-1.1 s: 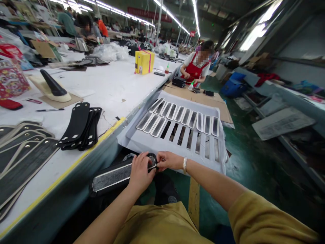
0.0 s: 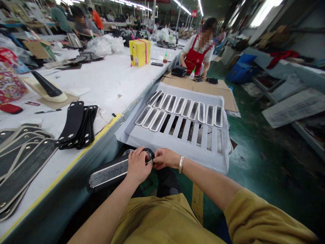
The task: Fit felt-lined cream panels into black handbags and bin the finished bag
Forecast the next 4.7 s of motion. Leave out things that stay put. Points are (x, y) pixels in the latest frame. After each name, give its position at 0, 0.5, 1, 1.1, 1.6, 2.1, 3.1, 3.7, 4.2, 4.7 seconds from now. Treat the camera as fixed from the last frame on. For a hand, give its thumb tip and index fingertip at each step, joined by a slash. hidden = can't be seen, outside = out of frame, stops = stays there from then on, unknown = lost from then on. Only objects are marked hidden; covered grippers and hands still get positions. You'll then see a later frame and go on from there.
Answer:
left hand: (150, 161)/(148, 161) (150, 161)/(149, 161) (150, 161)/(148, 157) (150, 161)/(147, 153) (150, 160)/(146, 148) (150, 160)/(146, 148) (131, 172)/(126, 156) (83, 195)/(85, 180) (87, 190)/(85, 176) (96, 189)/(94, 183)
right hand: (152, 162)/(156, 158) (152, 159)/(156, 158) (151, 158)/(155, 155) (151, 153)/(154, 150) (149, 152)/(145, 149) (148, 151)/(143, 149) (144, 152)/(141, 147) (141, 155)/(144, 146) (143, 152)/(144, 147) (155, 151)/(149, 151)

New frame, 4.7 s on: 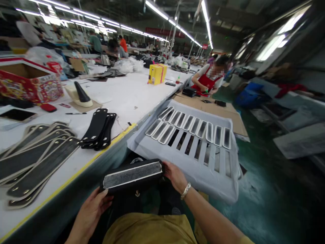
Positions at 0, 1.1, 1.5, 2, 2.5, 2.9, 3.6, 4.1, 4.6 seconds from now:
left hand: (110, 191)/(107, 185) (112, 189)/(105, 176) (111, 189)/(105, 174) (108, 193)/(103, 177) (137, 187)/(137, 171) (165, 173)/(160, 158) (165, 171)/(165, 161) (166, 167)/(167, 163) (164, 172)/(165, 161)
right hand: (167, 163)/(161, 162) (160, 162)/(154, 159) (159, 162)/(152, 158) (164, 172)/(160, 162) (171, 164)/(164, 162) (168, 170)/(163, 162) (171, 171)/(165, 163) (171, 168)/(166, 161) (168, 173)/(167, 174)

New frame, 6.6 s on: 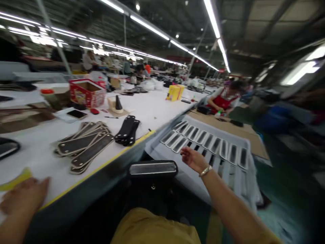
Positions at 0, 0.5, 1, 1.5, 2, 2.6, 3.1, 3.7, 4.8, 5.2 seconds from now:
yellow plastic scraper tool: (18, 180) (107, 191) (152, 197) (198, 184) (194, 186) (189, 181) (183, 164) (179, 164) (183, 166) (179, 167)
right hand: (190, 155)/(186, 155) (189, 184)/(186, 188) (171, 204)/(161, 184) (200, 184)/(191, 169) (196, 186)/(186, 173) (192, 174)/(187, 173) (181, 166)/(188, 171) (180, 167)/(184, 172) (182, 166)/(185, 171) (185, 169)/(185, 171)

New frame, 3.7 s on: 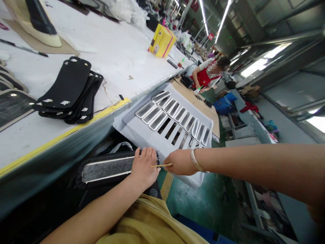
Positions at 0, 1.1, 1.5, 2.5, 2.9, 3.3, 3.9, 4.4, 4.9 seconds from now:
black handbag with felt-lined base: (118, 169) (119, 169) (118, 169) (117, 169) (119, 169) (119, 168) (120, 169) (123, 169) (128, 168)
yellow plastic scraper tool: (167, 165) (170, 165) (168, 172) (179, 172) (177, 171) (169, 168) (186, 201) (185, 173) (187, 153)
left hand: (158, 165)/(155, 150) (159, 165)/(156, 150) (160, 167)/(156, 152) (158, 167)/(155, 152) (159, 167)/(155, 151) (160, 165)/(156, 152) (159, 168)/(154, 150) (159, 166)/(154, 149) (161, 172)/(158, 152)
right hand: (167, 168)/(169, 171) (170, 166)/(171, 169) (174, 171)/(170, 169) (170, 171)/(176, 183) (170, 173)/(167, 176) (170, 170)/(171, 171) (182, 187)/(172, 180) (190, 162)/(178, 156) (188, 145)/(180, 139)

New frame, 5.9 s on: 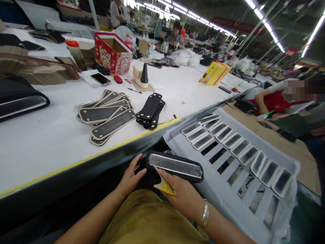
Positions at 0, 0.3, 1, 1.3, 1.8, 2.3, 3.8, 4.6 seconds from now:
black handbag with felt-lined base: (174, 169) (172, 168) (169, 165) (169, 165) (168, 165) (167, 163) (172, 164) (171, 163)
yellow plastic scraper tool: (166, 185) (159, 185) (157, 182) (155, 183) (154, 182) (151, 168) (158, 180) (157, 180)
left hand: (144, 169)/(141, 155) (148, 166)/(147, 153) (146, 164)/(145, 151) (146, 165)/(145, 151) (146, 164)/(145, 151) (147, 166)/(146, 153) (148, 160)/(148, 152) (147, 160)/(148, 152)
right hand: (163, 191)/(159, 170) (160, 193)/(155, 170) (157, 188)/(154, 167) (156, 190)/(152, 166) (155, 189)/(152, 166) (151, 170)/(156, 171) (162, 186)/(155, 164) (162, 187)/(154, 164)

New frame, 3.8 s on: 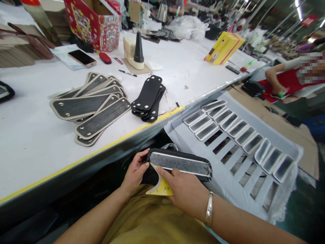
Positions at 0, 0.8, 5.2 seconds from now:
black handbag with felt-lined base: (179, 167) (177, 166) (186, 183)
right hand: (168, 194)/(158, 167) (168, 196)/(157, 167) (227, 198)/(214, 183)

